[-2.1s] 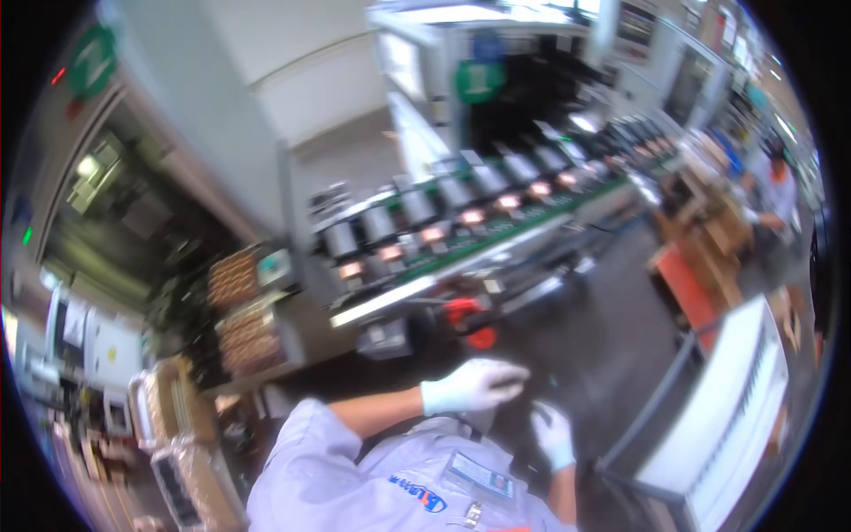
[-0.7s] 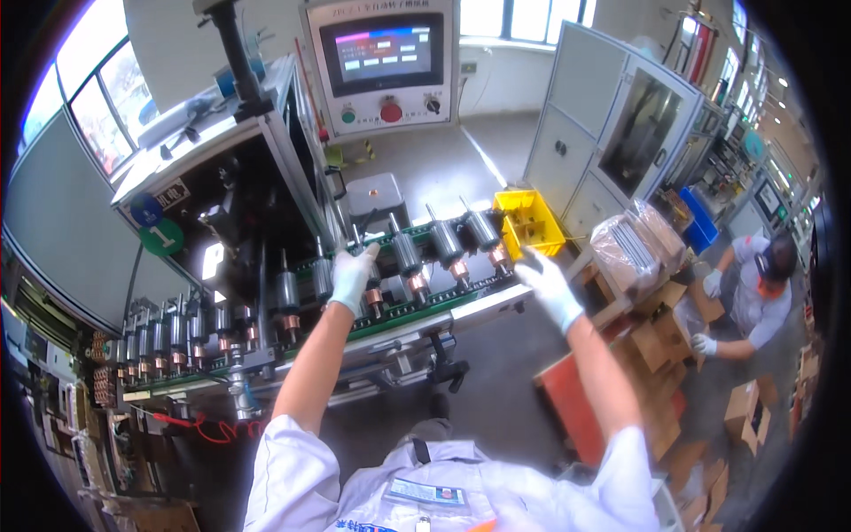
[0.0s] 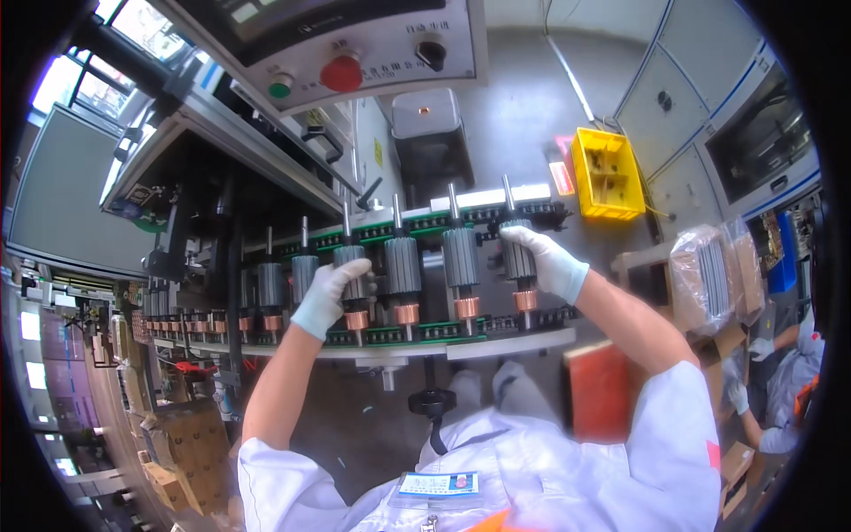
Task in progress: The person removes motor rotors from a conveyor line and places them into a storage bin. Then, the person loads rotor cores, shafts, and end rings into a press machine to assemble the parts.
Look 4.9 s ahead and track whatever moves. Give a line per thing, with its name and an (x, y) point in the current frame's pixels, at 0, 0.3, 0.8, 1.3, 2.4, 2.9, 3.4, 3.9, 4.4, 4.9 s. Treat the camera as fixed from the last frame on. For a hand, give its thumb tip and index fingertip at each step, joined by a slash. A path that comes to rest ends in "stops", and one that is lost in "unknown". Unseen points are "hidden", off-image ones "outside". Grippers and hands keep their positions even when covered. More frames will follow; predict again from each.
bunch of four motor rotors: (433, 262) (435, 269) (415, 302) (392, 508) outside outside outside outside outside hidden
left hand: (367, 266)/(370, 267) (402, 261)/(413, 253) (416, 328)/(409, 287) outside/(397, 531) outside outside outside outside outside (369, 502)/(342, 478)
right hand: (502, 232)/(498, 239) (457, 236)/(448, 243) (413, 320)/(416, 282) (448, 514)/(387, 477) outside outside outside outside outside (365, 477)/(369, 464)

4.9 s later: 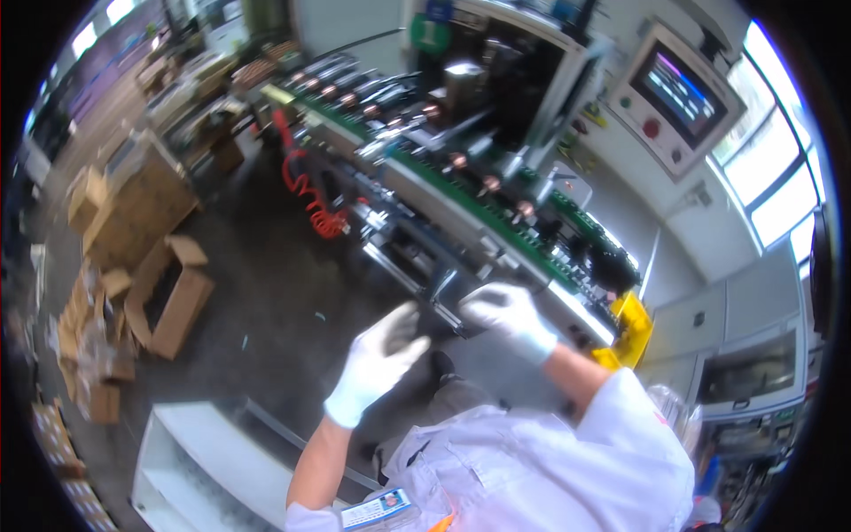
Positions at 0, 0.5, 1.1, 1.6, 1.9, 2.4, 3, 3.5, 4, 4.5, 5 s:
bunch of three motor rotors: (505, 162) (499, 174) (507, 167) (407, 224) (219, 387) (146, 454) (176, 478) (204, 470) (200, 460) hidden hidden
left hand: (423, 344)/(409, 306) (476, 160)/(457, 137) (504, 157)/(499, 158) (402, 248)/(376, 235) (235, 413)/(224, 404) (156, 462)/(153, 457) (179, 485)/(181, 484) (207, 478)/(212, 477) (218, 489)/(218, 499) (212, 487)/(206, 500) (154, 239)/(155, 238)
right hand: (468, 309)/(466, 308) (540, 182)/(528, 187) (519, 168)/(513, 168) (438, 233)/(423, 215) (242, 395)/(232, 363) (148, 446)/(144, 438) (169, 475)/(172, 477) (193, 472)/(200, 470) (201, 456)/(198, 454) (142, 384)/(141, 391) (180, 205)/(185, 209)

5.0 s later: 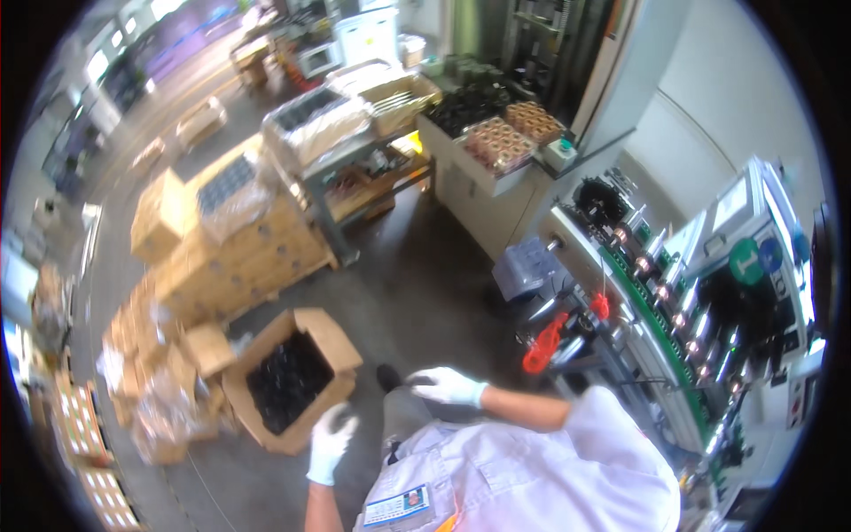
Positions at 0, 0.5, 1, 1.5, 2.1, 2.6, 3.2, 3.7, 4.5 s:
copper commutator ring: hidden (470, 138) (476, 140) (477, 94) (459, 75) (524, 84) (528, 93) (528, 85) hidden
assembled rotor with shaft: hidden (533, 76) (533, 76) (533, 76) (546, 62) (572, 139) (612, 203) (566, 115) hidden
left hand: (354, 422)/(346, 409) (439, 177)/(441, 168) (469, 153)/(472, 148) (473, 99)/(474, 106) (454, 78)/(455, 82) (525, 89)/(525, 87) (528, 101)/(526, 94) (516, 90)/(524, 84) (457, 89)/(466, 81)
right hand: (415, 390)/(409, 382) (435, 242)/(439, 237) (462, 169)/(466, 169) (467, 139)/(466, 149) (534, 63)/(549, 71) (558, 151)/(584, 163) (603, 212)/(619, 238) (489, 107)/(498, 102) (480, 94)/(482, 95)

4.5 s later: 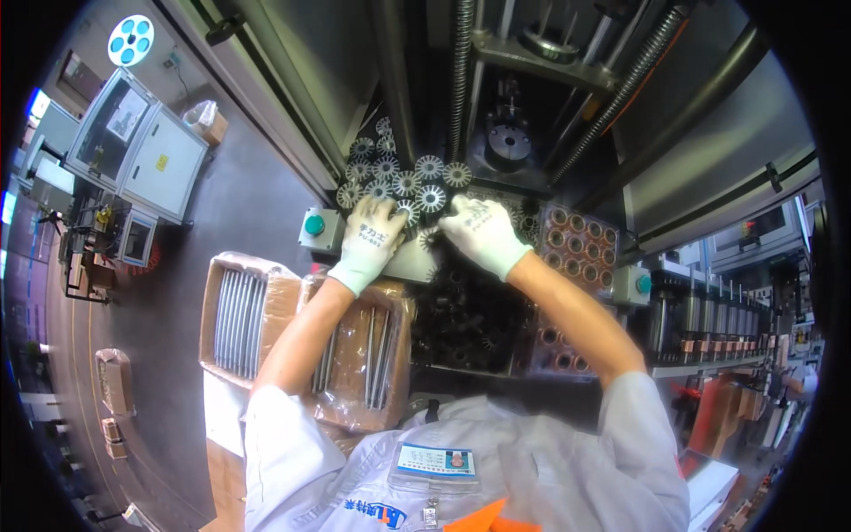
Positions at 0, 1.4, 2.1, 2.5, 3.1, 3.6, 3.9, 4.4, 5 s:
slotted steel rotor core: (383, 213) (521, 90) (517, 123) stops
black plastic end ring: (448, 213) (556, 234) (446, 241) (470, 204) (507, 145) (517, 102) (519, 104) (518, 106) (514, 109)
steel shaft: hidden hidden hidden (367, 341) (361, 343) (372, 267) (400, 238) (429, 223) (537, 44)
left hand: (398, 237)/(404, 215) (521, 109)/(519, 87) (501, 160)/(494, 126) (375, 339)/(360, 321) (369, 368)/(370, 362) (388, 292)/(389, 288) (416, 265)/(419, 261) (446, 248)/(447, 244) (559, 71)/(554, 76)
right hand: (457, 235)/(456, 232) (559, 247)/(556, 228) (457, 257)/(452, 252) (422, 245)/(418, 246) (507, 149)/(500, 135) (525, 109)/(514, 97) (531, 108)/(522, 97) (528, 111)/(516, 98) (594, 226)/(590, 200)

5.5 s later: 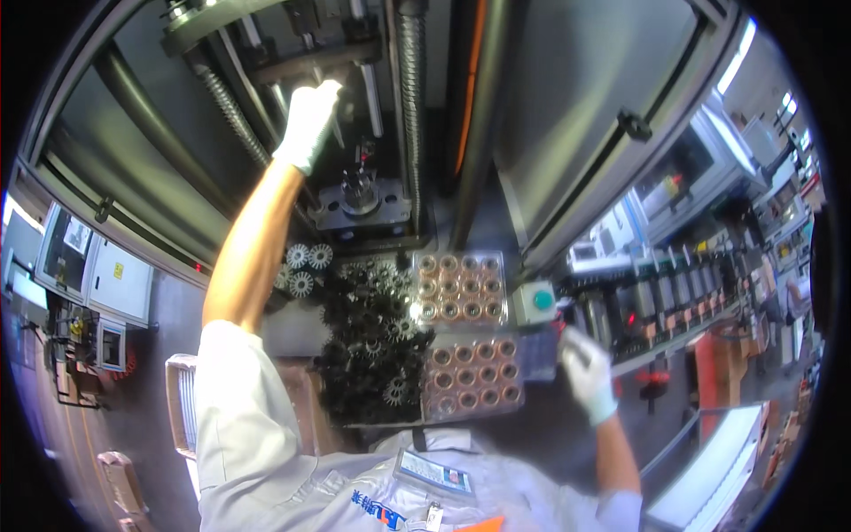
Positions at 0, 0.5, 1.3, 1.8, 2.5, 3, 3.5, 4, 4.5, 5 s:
copper commutator ring: (445, 404) hidden hidden (317, 531) outside outside outside stops
slotted steel rotor core: hidden hidden hidden hidden (298, 527) (300, 527) (230, 482) (285, 316) hidden hidden
left hand: (342, 73)/(332, 106) (447, 394)/(449, 376) (472, 393)/(457, 386) outside outside outside outside outside outside outside
right hand: (568, 354)/(566, 334) (544, 315)/(537, 298) (504, 353)/(497, 339) (297, 511)/(284, 521) (304, 522)/(306, 528) (298, 522)/(303, 528) (245, 470)/(220, 478) (287, 295)/(267, 304) (288, 507)/(271, 499) (290, 519)/(282, 504)

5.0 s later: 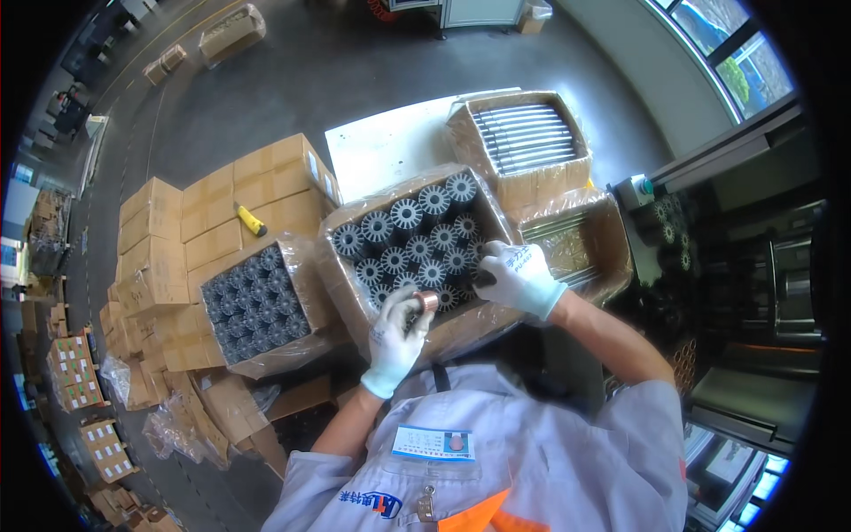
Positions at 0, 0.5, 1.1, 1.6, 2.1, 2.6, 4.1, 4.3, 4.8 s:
slotted steel rotor core: hidden hidden hidden (721, 292) (718, 291) (692, 348) hidden hidden hidden
copper commutator ring: (427, 302) (418, 307) (549, 292) (622, 311) (671, 293) (716, 287) (720, 294) (720, 294) hidden
slotted steel rotor core: (487, 270) (392, 237) (639, 245) (659, 252) (673, 257) (673, 257) (673, 257) (673, 257) (660, 258)
black plastic end ring: hidden hidden hidden hidden hidden hidden (680, 303) (684, 309) (699, 324)
left hand: (431, 316)/(419, 309) (414, 318)/(407, 313) (520, 303)/(519, 293) (593, 316)/(595, 307) (647, 297)/(646, 292) (702, 286)/(703, 282) (639, 191)/(646, 185) (654, 246)/(669, 242) (636, 251)/(653, 252)
right hand: (477, 286)/(490, 272) (401, 242)/(398, 222) (626, 263)/(629, 239) (657, 259)/(646, 250) (712, 279)/(720, 290) (685, 354)/(691, 349) (676, 318)/(679, 304) (680, 320)/(680, 315) (700, 333)/(700, 323)

